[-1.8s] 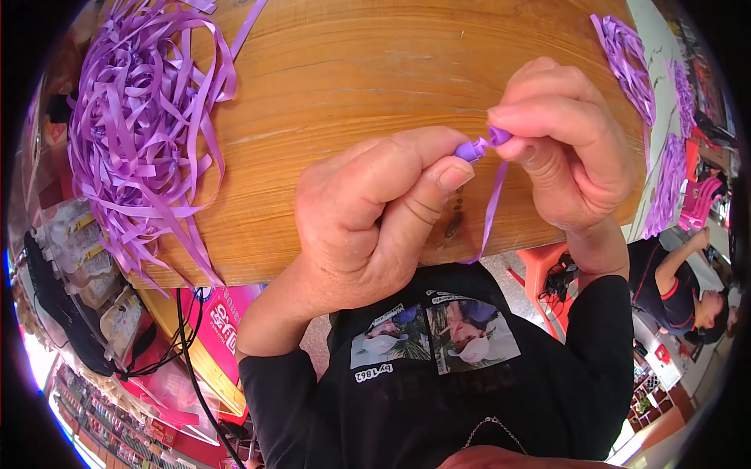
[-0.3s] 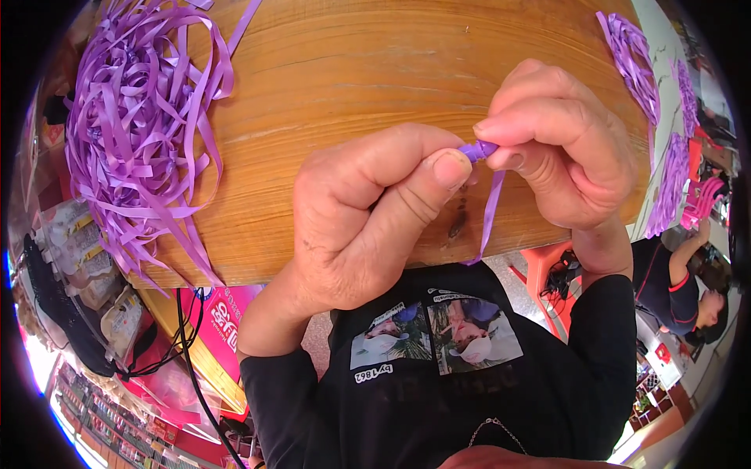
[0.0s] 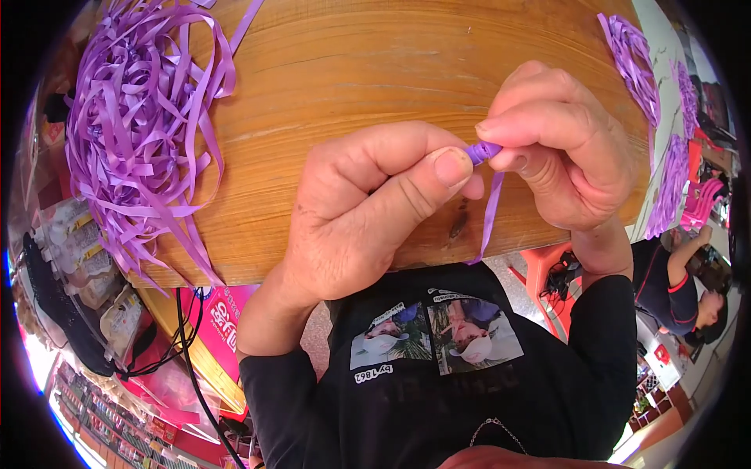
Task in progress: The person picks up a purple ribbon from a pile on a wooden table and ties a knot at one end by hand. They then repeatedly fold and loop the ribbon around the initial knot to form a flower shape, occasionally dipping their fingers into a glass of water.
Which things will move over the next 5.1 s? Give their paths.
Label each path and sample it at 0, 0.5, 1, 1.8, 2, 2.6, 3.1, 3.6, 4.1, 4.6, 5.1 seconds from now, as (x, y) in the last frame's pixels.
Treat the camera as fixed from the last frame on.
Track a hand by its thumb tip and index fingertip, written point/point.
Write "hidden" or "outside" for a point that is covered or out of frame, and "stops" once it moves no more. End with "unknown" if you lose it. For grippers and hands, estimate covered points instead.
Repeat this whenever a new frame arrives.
purple ribbon loop with plastic clasp: (482, 152) (478, 134) (484, 140) (480, 146) (485, 142) (474, 130) (457, 124) (465, 126) (463, 128) (476, 139) (483, 147)
left hand: (459, 158)/(480, 169) (460, 142)/(469, 132) (463, 153)/(464, 136) (464, 161)/(474, 146) (461, 152)/(459, 116) (447, 162)/(452, 114) (433, 141)/(430, 113) (443, 144)/(442, 117) (443, 146)/(438, 121) (453, 155)/(450, 133) (466, 163)/(463, 140)
right hand: (495, 164)/(492, 125) (487, 150)/(489, 114) (493, 155)/(497, 116) (486, 158)/(487, 117) (484, 156)/(487, 118) (484, 147)/(482, 111) (480, 156)/(475, 102) (485, 145)/(489, 113) (484, 151)/(492, 119) (493, 156)/(492, 116) (493, 172)/(495, 126)

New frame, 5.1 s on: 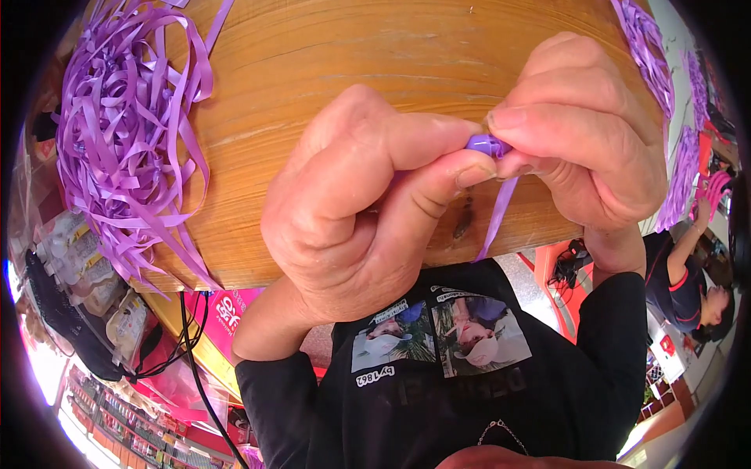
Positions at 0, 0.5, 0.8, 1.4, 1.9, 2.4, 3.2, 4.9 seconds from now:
purple ribbon loop with plastic clasp: (488, 145) (494, 146) (522, 125) (480, 116) (486, 124) (480, 120) (479, 124) (471, 112)
left hand: (468, 164)/(464, 137) (473, 166)/(465, 143) (492, 141)/(471, 128) (457, 125)/(455, 112) (457, 130)/(466, 123) (437, 100)/(464, 121) (450, 120)/(462, 145) (446, 139)/(445, 96)
right hand: (500, 174)/(502, 122) (510, 186)/(516, 135) (517, 155)/(516, 87) (501, 138)/(510, 87) (495, 138)/(508, 96) (490, 140)/(501, 99) (494, 143)/(498, 94) (500, 130)/(499, 85)

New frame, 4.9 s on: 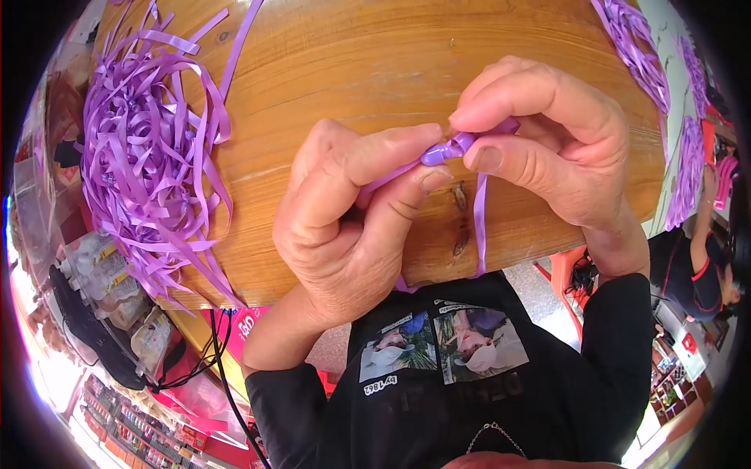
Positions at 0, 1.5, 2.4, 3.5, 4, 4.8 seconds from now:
purple ribbon loop with plastic clasp: (449, 149) (447, 153) (456, 161) (475, 202) (475, 201) (474, 221)
left hand: (432, 173)/(426, 137) (441, 176)/(432, 146) (451, 187)/(445, 159) (467, 227)/(452, 183) (478, 229)/(454, 181) (444, 240)/(450, 212)
right hand: (477, 162)/(469, 124) (476, 166)/(465, 130) (475, 179)/(468, 137) (498, 211)/(490, 169) (490, 214)/(482, 165) (481, 248)/(482, 199)

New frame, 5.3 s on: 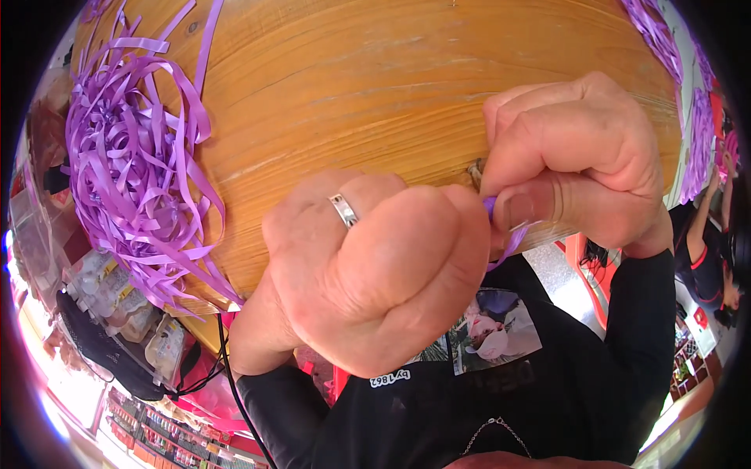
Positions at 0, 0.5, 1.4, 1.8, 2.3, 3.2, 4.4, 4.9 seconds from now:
purple ribbon loop with plastic clasp: (489, 208) (467, 178) (445, 134) (451, 148) (457, 150) (501, 228) (439, 86) (433, 85)
left hand: (443, 240)/(461, 209) (435, 211)/(434, 177) (450, 153)/(439, 123) (469, 175)/(450, 131) (465, 182)/(460, 128) (497, 249)/(508, 216) (415, 106)/(408, 73) (410, 110)/(412, 77)
right hand: (494, 233)/(503, 197) (472, 183)/(484, 184) (481, 151)/(476, 120) (480, 159)/(472, 120) (474, 172)/(465, 115) (513, 262)/(506, 202) (475, 97)/(446, 36) (463, 106)/(443, 56)

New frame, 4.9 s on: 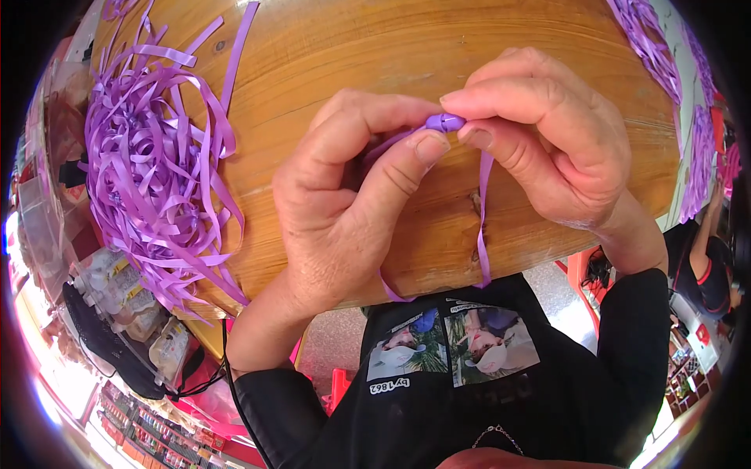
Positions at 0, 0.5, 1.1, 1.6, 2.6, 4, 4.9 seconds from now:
purple ribbon loop with plastic clasp: (445, 122) (440, 134) (440, 144) (441, 142) (481, 251) (434, 156) (464, 134)
left hand: (424, 143)/(426, 113) (427, 150)/(424, 125) (431, 162)/(432, 138) (437, 153)/(432, 131) (455, 262)/(457, 240) (436, 189)/(427, 154) (114, 274)/(133, 249)
right hand: (471, 141)/(455, 98) (470, 150)/(449, 103) (471, 156)/(459, 117) (474, 163)/(465, 118) (488, 294)/(486, 244) (509, 129)/(476, 88) (648, 106)/(606, 87)

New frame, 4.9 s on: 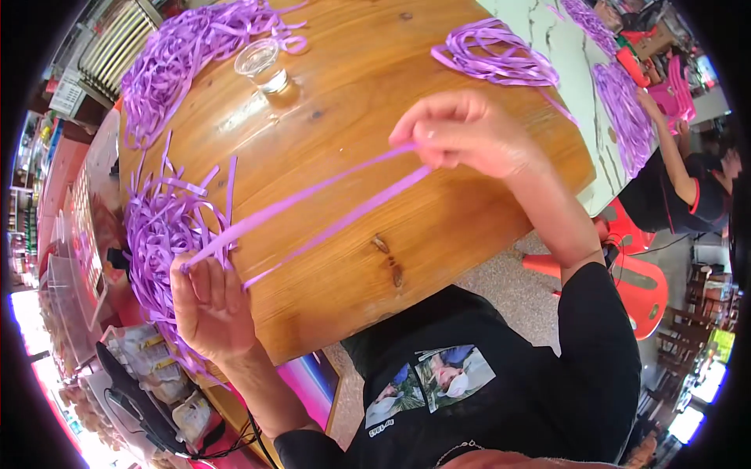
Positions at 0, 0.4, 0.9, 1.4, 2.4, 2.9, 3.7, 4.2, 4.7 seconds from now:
purple ribbon loop with plastic clasp: (303, 197) (363, 237) (386, 263) (474, 237) (447, 243) (603, 102) hidden hidden hidden
handful of purple ribbons: hidden hidden hidden hidden hidden hidden (160, 263) (128, 247) (176, 249)
left hand: (174, 278)/(186, 268) (263, 273)/(276, 254) (366, 271)/(372, 254) (411, 319)/(433, 327) (355, 339)/(396, 319) (340, 264)/(329, 241) (157, 265)/(153, 275) (106, 254)/(106, 249) (151, 249)/(152, 235)
right hand: (417, 124)/(399, 133) (440, 157)/(430, 127) (405, 267)/(382, 248) (539, 107)/(534, 126) (556, 107)/(544, 94) (617, 19)/(604, 1) (453, 59)/(444, 49) (389, 139)/(379, 130) (172, 221)/(160, 209)

